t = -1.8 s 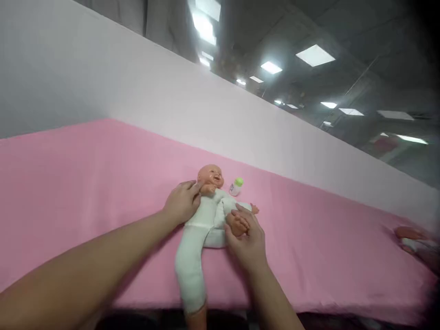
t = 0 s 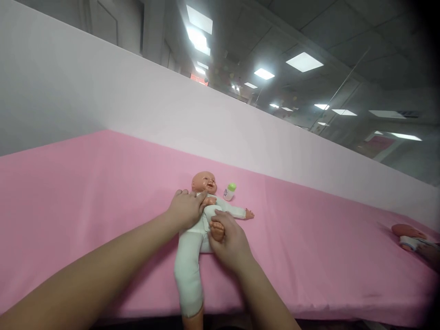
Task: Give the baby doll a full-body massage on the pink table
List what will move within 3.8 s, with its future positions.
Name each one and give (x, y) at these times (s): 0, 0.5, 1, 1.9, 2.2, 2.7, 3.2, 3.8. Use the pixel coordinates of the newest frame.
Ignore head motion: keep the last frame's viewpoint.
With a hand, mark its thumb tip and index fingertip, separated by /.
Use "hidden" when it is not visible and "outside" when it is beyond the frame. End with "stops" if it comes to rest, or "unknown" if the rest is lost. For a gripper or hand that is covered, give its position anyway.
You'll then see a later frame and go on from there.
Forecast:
left hand: (206, 202)/(206, 192) (194, 187)/(194, 189) (187, 182)/(186, 184) (203, 200)/(204, 192) (200, 200)/(203, 192) (197, 196)/(197, 189) (176, 183)/(176, 182) (198, 201)/(204, 195)
right hand: (214, 232)/(210, 221) (216, 228)/(218, 220) (230, 248)/(233, 237) (224, 239)/(224, 223) (215, 235)/(216, 220) (218, 238)/(220, 223) (220, 315)/(219, 287) (219, 251)/(220, 235)

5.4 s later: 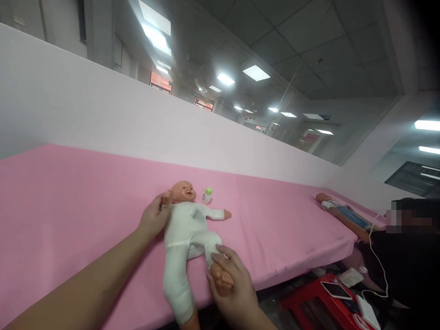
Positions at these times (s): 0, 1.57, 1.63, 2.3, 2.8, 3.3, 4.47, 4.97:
left hand: (168, 203)/(169, 195) (156, 194)/(158, 200) (164, 198)/(164, 200) (179, 212)/(181, 202) (161, 196)/(157, 203) (161, 196)/(158, 202) (157, 193)/(155, 193) (140, 202)/(141, 197)
right hand: (213, 275)/(211, 257) (216, 289)/(215, 274) (214, 278)/(213, 262) (197, 231)/(197, 218) (206, 249)/(207, 234) unknown

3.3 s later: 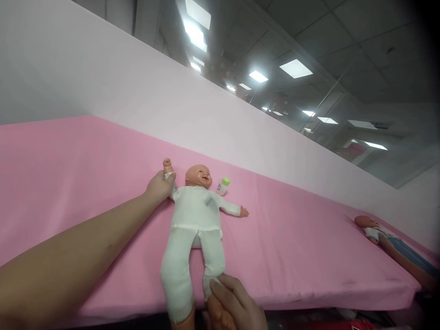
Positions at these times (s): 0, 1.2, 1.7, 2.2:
left hand: (174, 174)/(171, 180) (171, 169)/(169, 170) (154, 175)/(155, 170) (174, 179)/(176, 178)

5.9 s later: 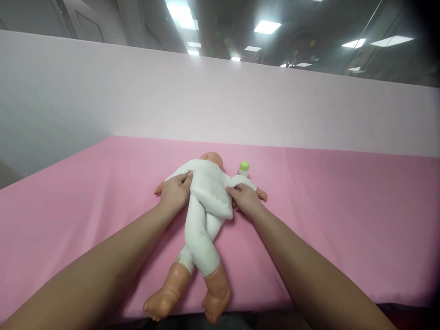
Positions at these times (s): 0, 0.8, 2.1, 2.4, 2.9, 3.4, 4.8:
baby doll with white cloth body: (208, 191) (210, 189) (214, 189) (214, 188) (214, 192) (214, 196) (214, 205)
right hand: (227, 188)/(230, 193) (209, 207)/(216, 181) (222, 197)/(223, 190) (223, 203)/(227, 213) (228, 192)/(226, 199) (222, 199)/(226, 210) (224, 197)/(219, 198)

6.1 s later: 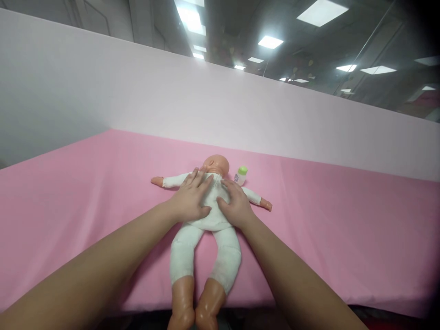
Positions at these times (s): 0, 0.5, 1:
left hand: (208, 208)/(213, 177) (209, 206)/(210, 180) (199, 183)/(193, 193)

